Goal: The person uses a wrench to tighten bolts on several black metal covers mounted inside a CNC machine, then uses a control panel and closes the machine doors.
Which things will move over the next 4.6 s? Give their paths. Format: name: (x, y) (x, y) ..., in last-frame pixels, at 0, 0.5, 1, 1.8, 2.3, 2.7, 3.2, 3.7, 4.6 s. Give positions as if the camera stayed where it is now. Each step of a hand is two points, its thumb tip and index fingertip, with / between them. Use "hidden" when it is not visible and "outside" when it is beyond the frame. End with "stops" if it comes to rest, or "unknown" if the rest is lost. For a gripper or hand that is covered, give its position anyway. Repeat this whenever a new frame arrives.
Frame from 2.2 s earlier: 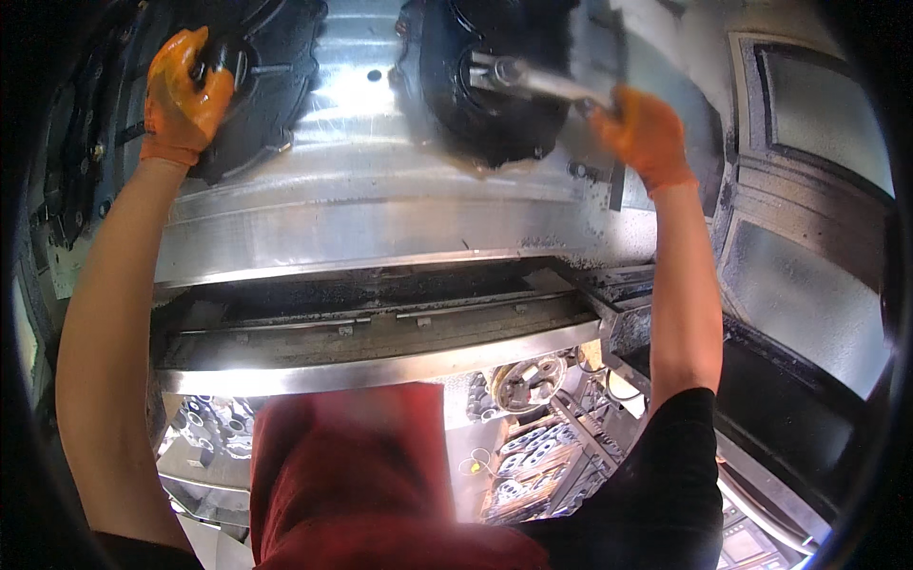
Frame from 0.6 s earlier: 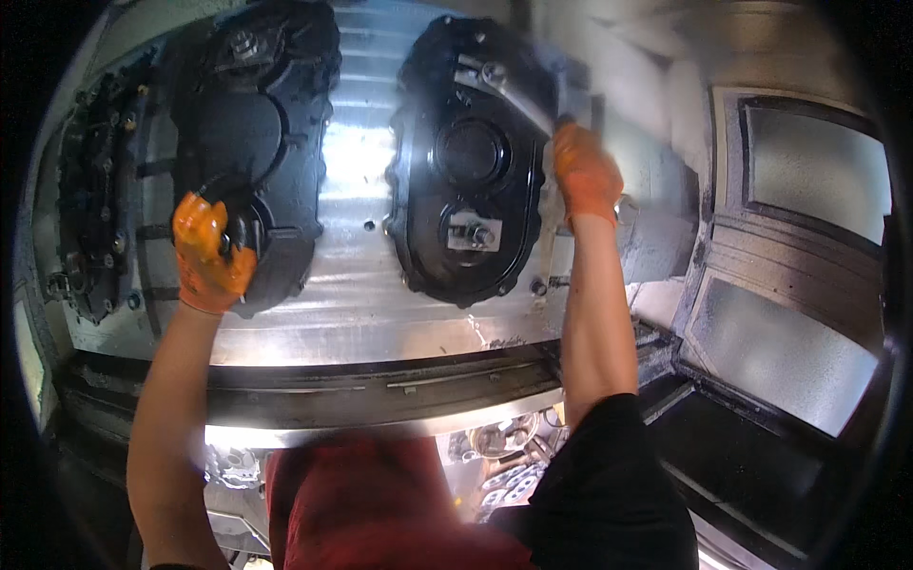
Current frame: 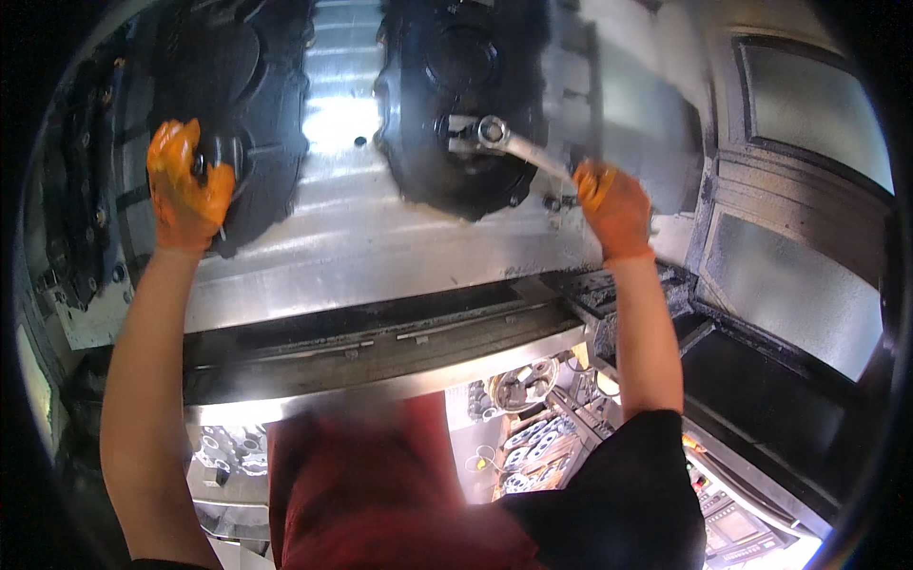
silver combination wrench: (562, 171) (554, 145) (568, 173) (550, 39) (546, 47) (552, 187) (556, 169) (597, 71) (554, 22)
left hand: (213, 162)/(195, 125) (218, 136)/(201, 104) (217, 160)/(199, 131) (218, 161)/(203, 129) (220, 154)/(206, 133) (215, 156)/(196, 129) (213, 141)/(196, 110) (213, 163)/(195, 137) (205, 169)/(188, 132)
right hand: (580, 167)/(591, 176) (563, 160)/(583, 158) (575, 156)/(583, 163) (557, 58)/(575, 61) (551, 50)/(567, 67) (569, 206)/(577, 208) (571, 163)/(581, 179) (615, 82)/(611, 104) (565, 13)/(575, 23)

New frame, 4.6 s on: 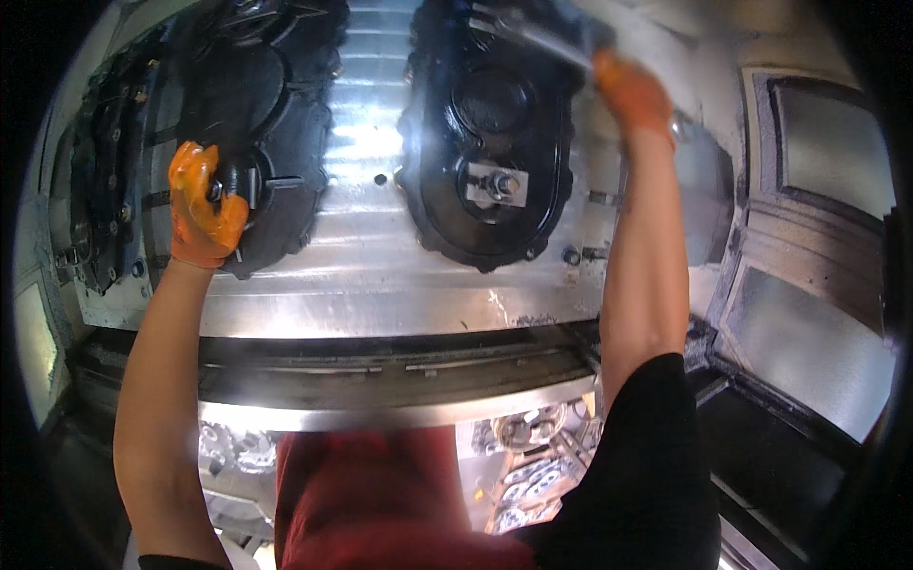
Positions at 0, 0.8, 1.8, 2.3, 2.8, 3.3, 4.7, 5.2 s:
silver combination wrench: (589, 63) (599, 170) (592, 165) (589, 157) (579, 87) (589, 96) (575, 72) (564, 80)
left hand: (229, 187)/(213, 151) (203, 202)/(195, 174) (206, 192)/(203, 168) (216, 184)/(210, 144) (226, 187)/(219, 152) (231, 186)/(224, 156) (469, 53)/(478, 3) (474, 61)/(457, 8)
right hand: (600, 54)/(610, 65) (607, 199)/(594, 190) (594, 186)/(586, 182) (594, 173)/(595, 168) (586, 108)/(593, 100) (594, 116)/(614, 115) (582, 93)/(599, 95) (563, 98)/(581, 105)

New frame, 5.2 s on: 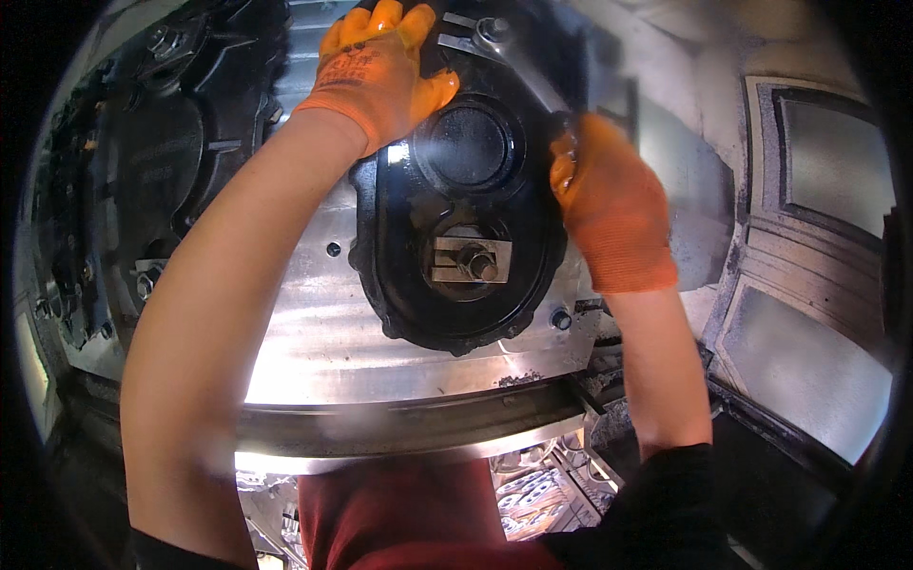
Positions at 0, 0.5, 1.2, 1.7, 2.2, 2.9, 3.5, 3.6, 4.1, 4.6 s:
silver combination wrench: (562, 111) (575, 119) outside outside (535, 114) (538, 339) (536, 328) (538, 326) (545, 339) (548, 342)
left hand: (448, 85)/(426, 17) (462, 68)/(446, 13) (447, 73)/(433, 19) (435, 78)/(433, 25) (444, 80)/(430, 17) (442, 56)/(434, 5) (446, 55)/(433, 6) (447, 54)/(436, 1) (445, 61)/(436, 9) (446, 63)/(435, 7)
right hand: (559, 136)/(582, 142) (575, 138)/(592, 108) outside outside outside (544, 379)/(557, 357) (538, 364)/(557, 323) (537, 358)/(553, 318) (562, 372)/(595, 352) (593, 347)/(611, 358)

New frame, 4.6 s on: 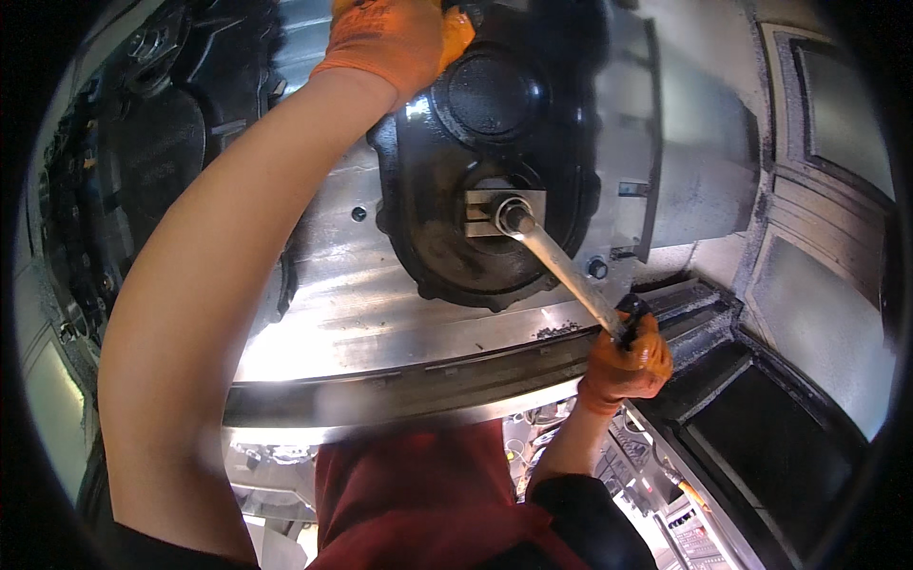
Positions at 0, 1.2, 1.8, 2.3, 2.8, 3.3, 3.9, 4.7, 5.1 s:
silver combination wrench: (585, 292) (556, 66) (417, 58) (417, 58) (417, 58) (635, 68) (623, 111) outside outside
left hand: (455, 13)/outside (427, 13)/outside (442, 30)/outside (430, 24)/outside (443, 36)/outside (438, 19)/outside (443, 20)/outside (433, 22)/outside (425, 21)/outside
right hand: (631, 297)/(649, 309) outside outside (522, 8)/outside (520, 34)/outside (649, 136)/(649, 104) (644, 150)/(643, 127) unknown

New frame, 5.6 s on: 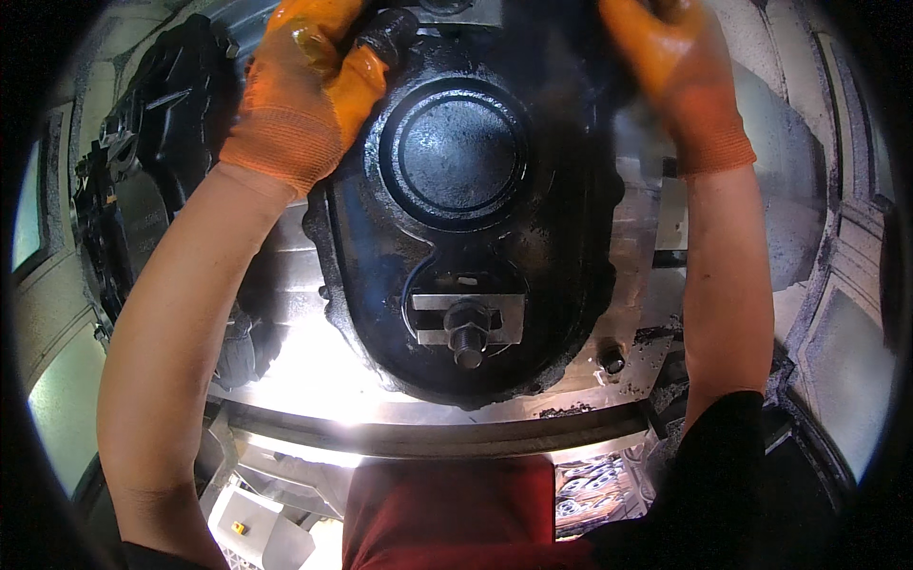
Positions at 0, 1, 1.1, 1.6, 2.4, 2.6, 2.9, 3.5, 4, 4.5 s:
silver combination wrench: outside outside (671, 59) (591, 191) (663, 46) (659, 47) (621, 145) (708, 27) (673, 13) (570, 182)
left hand: (410, 23)/outside (398, 74)/outside (382, 69)/outside (404, 52)/outside (403, 55)/outside (394, 58)/outside (390, 58)/(387, 3) (392, 61)/outside (402, 70)/outside (409, 80)/(387, 6)
right hand: outside (633, 48)/(640, 2) (702, 131)/(707, 82) (593, 274)/(632, 199) (694, 69)/(688, 16) (693, 76)/(690, 22) (631, 197)/(644, 135) (744, 93)/(734, 37) (699, 48)/(691, 7) (585, 248)/(590, 232)

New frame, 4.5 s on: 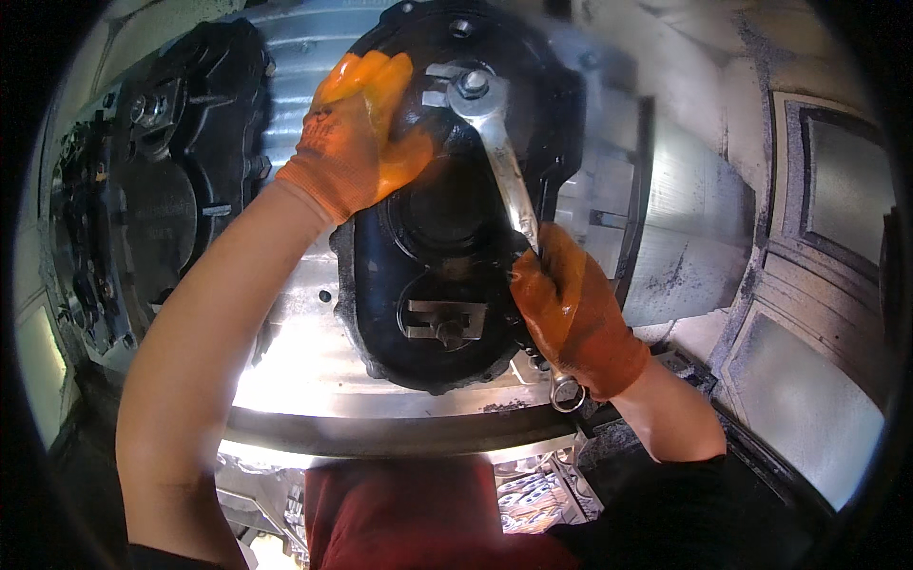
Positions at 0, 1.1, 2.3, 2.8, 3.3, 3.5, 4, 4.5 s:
silver combination wrench: (525, 231) (545, 205) (481, 412) (500, 452) (533, 424) (560, 361) (492, 378) (526, 399)
left hand: (415, 134)/(414, 71) (419, 125)/(409, 64) (438, 102)/(420, 42) (426, 303)/(426, 272) (402, 286)/(407, 253) (232, 281)/(212, 223) (181, 269)/(155, 247) (186, 280)/(165, 261)
right hand: (531, 274)/(533, 263) (520, 233)/(538, 214) (477, 445)/(493, 422) (489, 473)/(490, 469) (525, 447)/(536, 434) (567, 388)/(584, 375) (491, 401)/(497, 372) (528, 409)/(517, 396)

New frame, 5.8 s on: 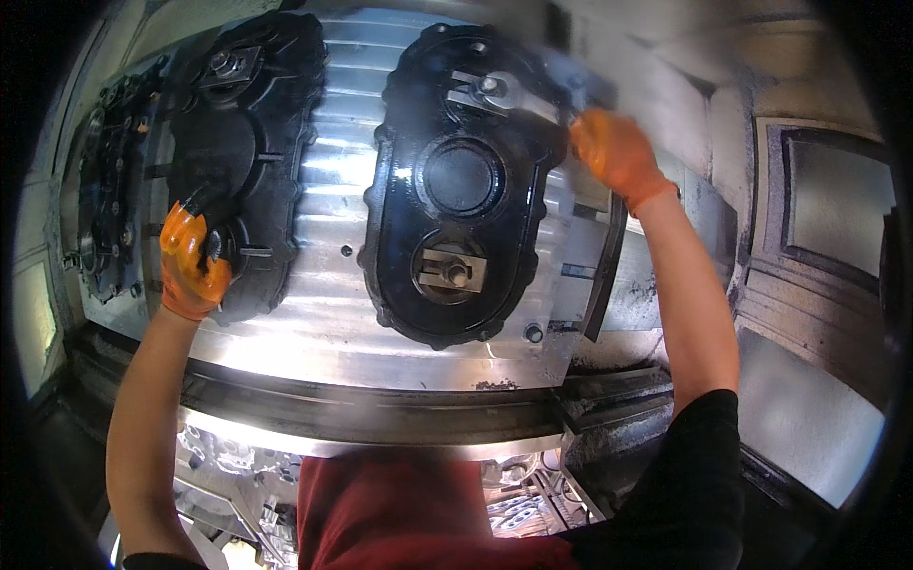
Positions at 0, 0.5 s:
silver combination wrench: (565, 118) (580, 180)
right hand: (569, 131)/(581, 138) (592, 199)/(591, 180)

